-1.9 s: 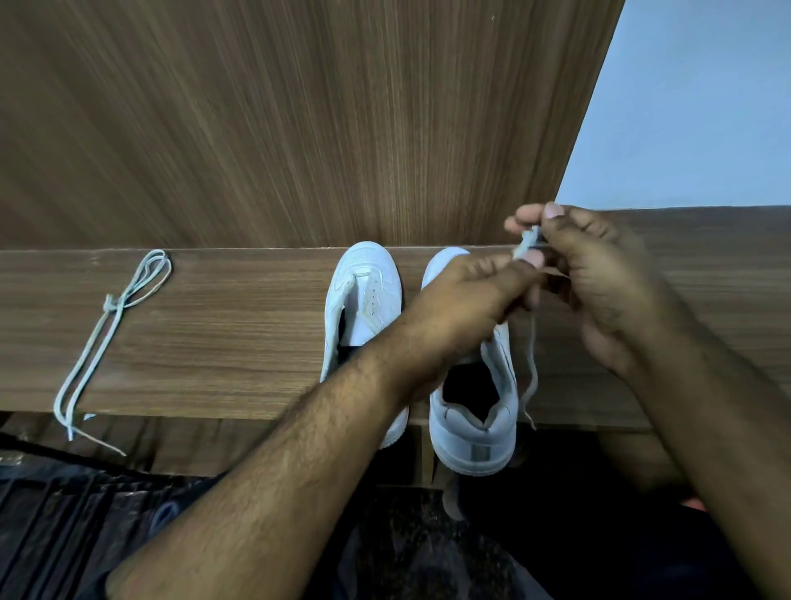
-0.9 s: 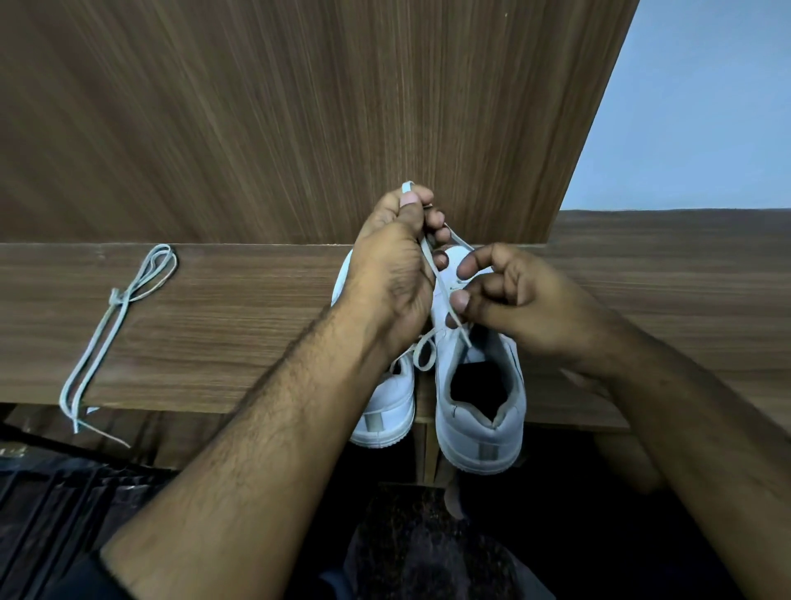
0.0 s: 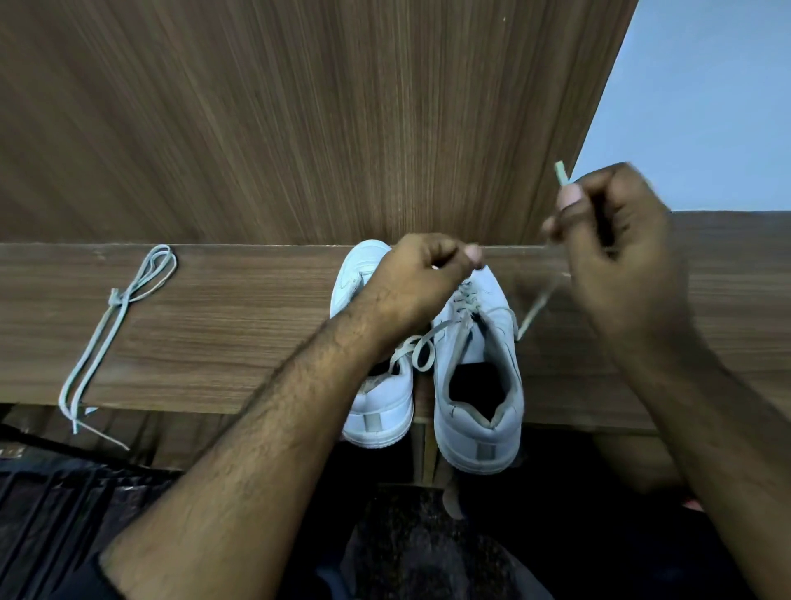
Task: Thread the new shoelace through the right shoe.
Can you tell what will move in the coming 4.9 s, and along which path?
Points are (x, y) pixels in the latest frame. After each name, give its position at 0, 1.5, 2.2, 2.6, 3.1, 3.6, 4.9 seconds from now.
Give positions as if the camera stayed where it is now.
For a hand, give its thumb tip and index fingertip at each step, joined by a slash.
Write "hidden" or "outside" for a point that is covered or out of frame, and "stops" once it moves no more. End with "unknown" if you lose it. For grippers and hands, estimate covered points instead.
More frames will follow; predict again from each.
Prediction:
white shoelace: (467, 309) (462, 319) (460, 313) (457, 319) (448, 323) (448, 322) (444, 302)
left hand: (480, 246)/(478, 274) (424, 309)/(437, 315) (437, 250)/(425, 286) (447, 326)/(426, 328) (426, 256)/(420, 277) (436, 325)/(428, 333) (429, 205)/(424, 176)
right hand: (573, 189)/(563, 208) (464, 282)/(483, 304) (464, 284)/(470, 284) (459, 319)/(469, 308) (457, 327)/(458, 304) (462, 315)/(463, 318) (497, 225)/(490, 239)

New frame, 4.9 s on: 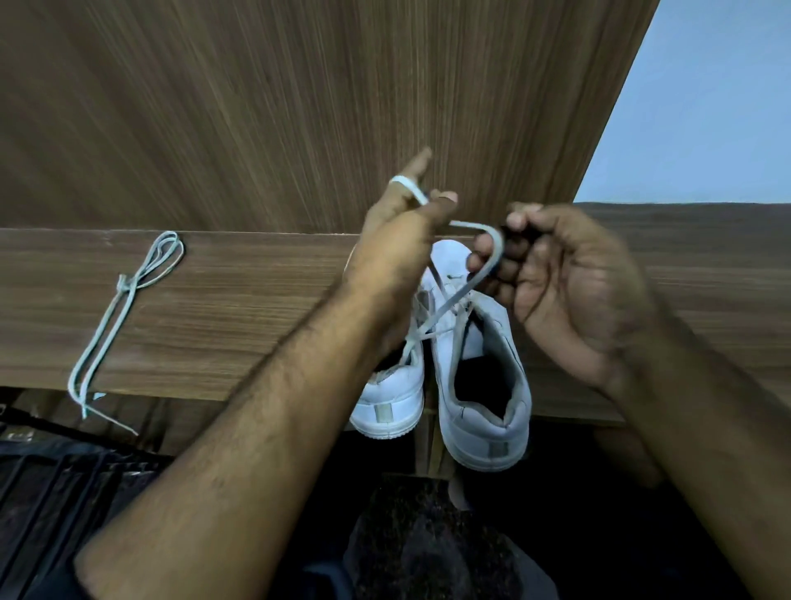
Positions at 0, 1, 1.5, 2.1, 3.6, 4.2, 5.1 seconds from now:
white shoelace: (460, 291) (452, 302) (454, 303) (460, 312) (463, 311) (468, 296) (475, 305)
left hand: (445, 190)/(440, 161) (478, 212)/(450, 236) (485, 282)/(471, 300) (463, 303)/(459, 313) (480, 252)/(471, 277) (417, 148)/(450, 156) (469, 188)/(496, 290)
right hand: (517, 211)/(511, 225) (480, 245)/(476, 264) (493, 266)/(494, 276) (483, 315)/(494, 328) (513, 272)/(504, 290) (529, 229)/(517, 270) (547, 204)/(543, 254)

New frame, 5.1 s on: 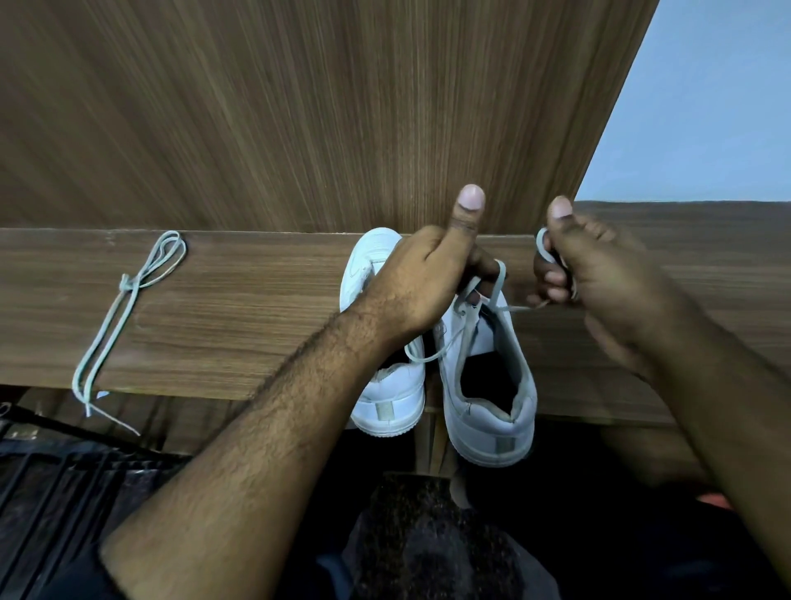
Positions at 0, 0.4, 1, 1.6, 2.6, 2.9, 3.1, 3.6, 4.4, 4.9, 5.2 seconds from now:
white sneaker with lace: (484, 350) (484, 350) (485, 351) (490, 361) (485, 364) (485, 364) (485, 365) (485, 365) (485, 366) (487, 369) (477, 368)
white shoelace: (476, 303) (472, 306) (476, 310) (474, 315) (477, 317) (479, 317) (479, 319) (482, 314) (487, 324) (488, 320) (483, 317)
left hand: (469, 186)/(497, 288) (496, 266)/(480, 272) (489, 351)/(461, 310) (453, 296)/(454, 300) (464, 292)/(464, 283) (468, 309)/(465, 309) (461, 304)/(466, 311) (472, 296)/(464, 291) (479, 320)/(474, 314) (483, 321)/(474, 312) (477, 312)/(468, 302)
right hand: (548, 202)/(544, 252) (500, 296)/(513, 325) (491, 301)/(504, 320) (492, 287)/(479, 290) (487, 293)/(492, 294) (489, 308)/(480, 307) (486, 306)/(473, 303) (488, 299)/(499, 298) (490, 321)/(504, 323) (502, 325)/(513, 318) (493, 317)/(498, 311)

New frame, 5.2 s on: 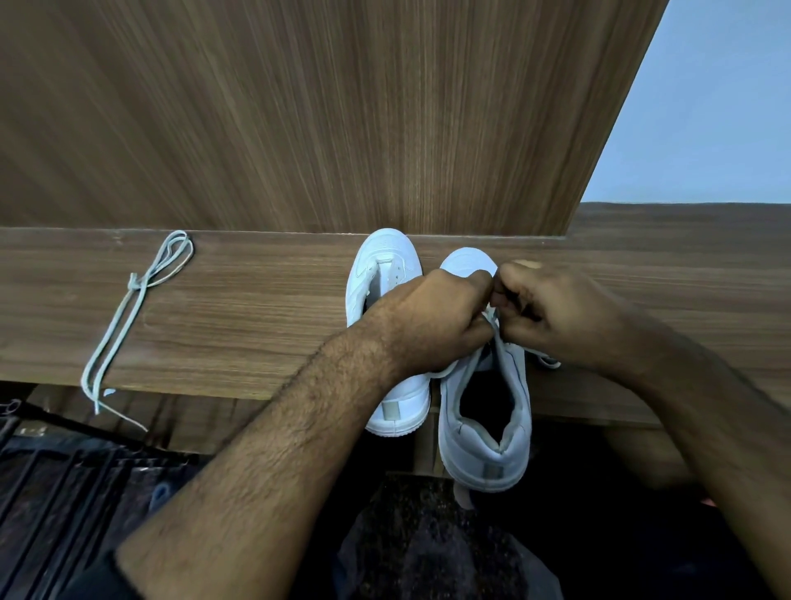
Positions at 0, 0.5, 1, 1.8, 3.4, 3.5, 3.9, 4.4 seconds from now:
white shoelace: (489, 318) (489, 317) (484, 320) (479, 310) (489, 288) (484, 292) (483, 299) (471, 301)
left hand: (484, 313)/(475, 303) (474, 314)/(471, 310) (486, 348)/(451, 352) (452, 288)/(476, 287) (468, 245)/(457, 240) (473, 243)/(463, 244) (471, 234)/(481, 255) (478, 253)/(451, 226)
right hand: (499, 318)/(505, 312) (490, 311)/(506, 313) (488, 339)/(518, 357) (515, 269)/(508, 279) unknown

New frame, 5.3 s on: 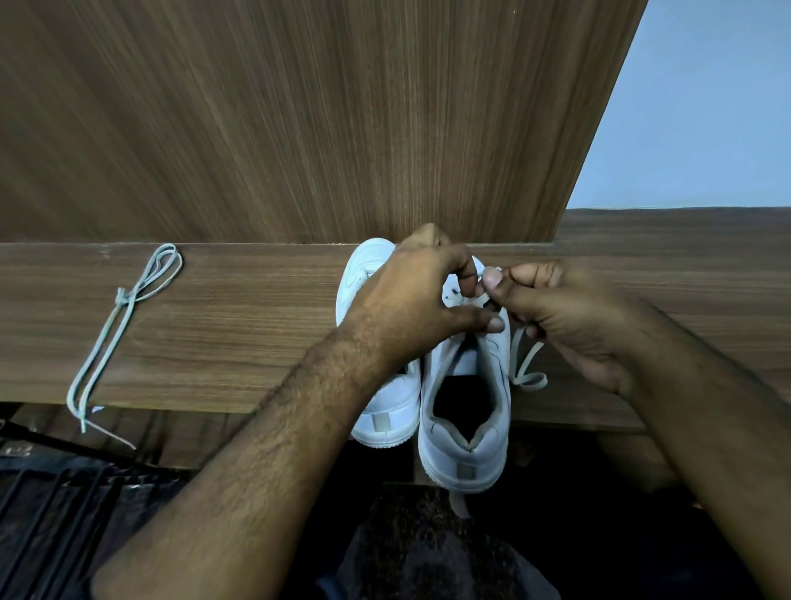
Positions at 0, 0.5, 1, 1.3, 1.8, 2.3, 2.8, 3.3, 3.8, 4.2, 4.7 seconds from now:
white shoelace: (494, 309) (462, 289) (463, 307) (468, 306) (474, 308) (467, 294) (465, 319) (463, 326) (479, 316) (462, 318) (469, 317)
left hand: (504, 319)/(469, 297) (365, 150)/(421, 174) (353, 187)/(364, 229) (438, 229)/(430, 267) (479, 256)/(475, 285) (448, 264)/(438, 245) (423, 285)/(422, 265) (452, 286)/(453, 277) (489, 321)/(472, 302) (461, 299)/(443, 292) (471, 319)/(467, 306)
right hand: (482, 268)/(470, 295) (484, 302)/(510, 333) (483, 315)/(504, 353) (497, 262)/(494, 290) (484, 259)/(471, 286) (475, 271)/(455, 289) (521, 278)/(526, 283) (484, 270)/(473, 278) (485, 237)/(482, 217) (461, 301)/(469, 290) (470, 297)/(473, 310)

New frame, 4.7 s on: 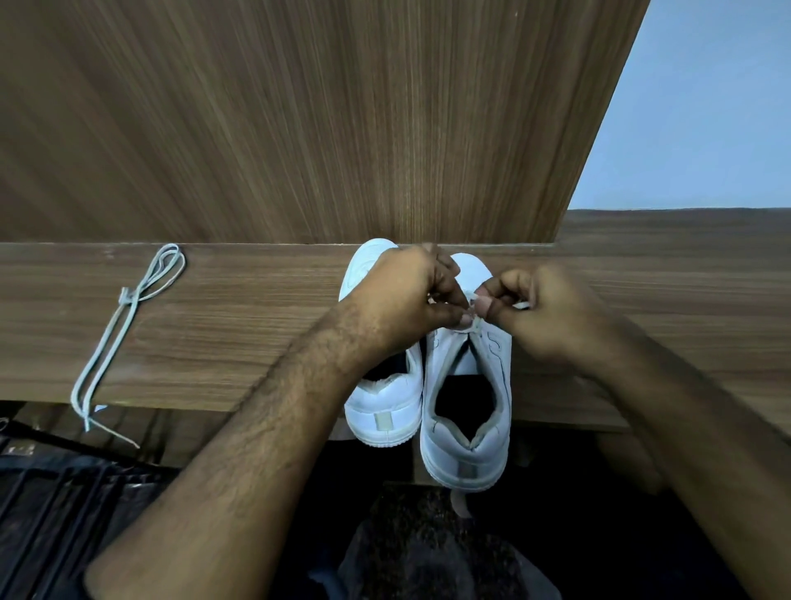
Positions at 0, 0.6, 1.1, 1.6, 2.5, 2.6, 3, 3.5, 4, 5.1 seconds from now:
white shoelace: (471, 317) (472, 319) (473, 322) (476, 325) (483, 324) (488, 328) (492, 330) (489, 333) (487, 321) (489, 325)
left hand: (472, 319)/(469, 306) (448, 272)/(434, 288) (440, 295)/(425, 316) (466, 327)/(450, 328) (482, 329)/(459, 329) (481, 331)/(459, 330) (478, 335)/(459, 334) (463, 341)/(461, 333) (468, 334)/(461, 333) (471, 325)/(465, 325)
right hand: (472, 297)/(475, 310) (527, 294)/(554, 315) (512, 273)/(533, 344) (478, 329)/(495, 341) (489, 313)/(488, 293) (510, 317)/(492, 307) (534, 309)/(540, 326) (533, 309)/(510, 332) (484, 257)/(461, 251) (486, 289)/(464, 296)

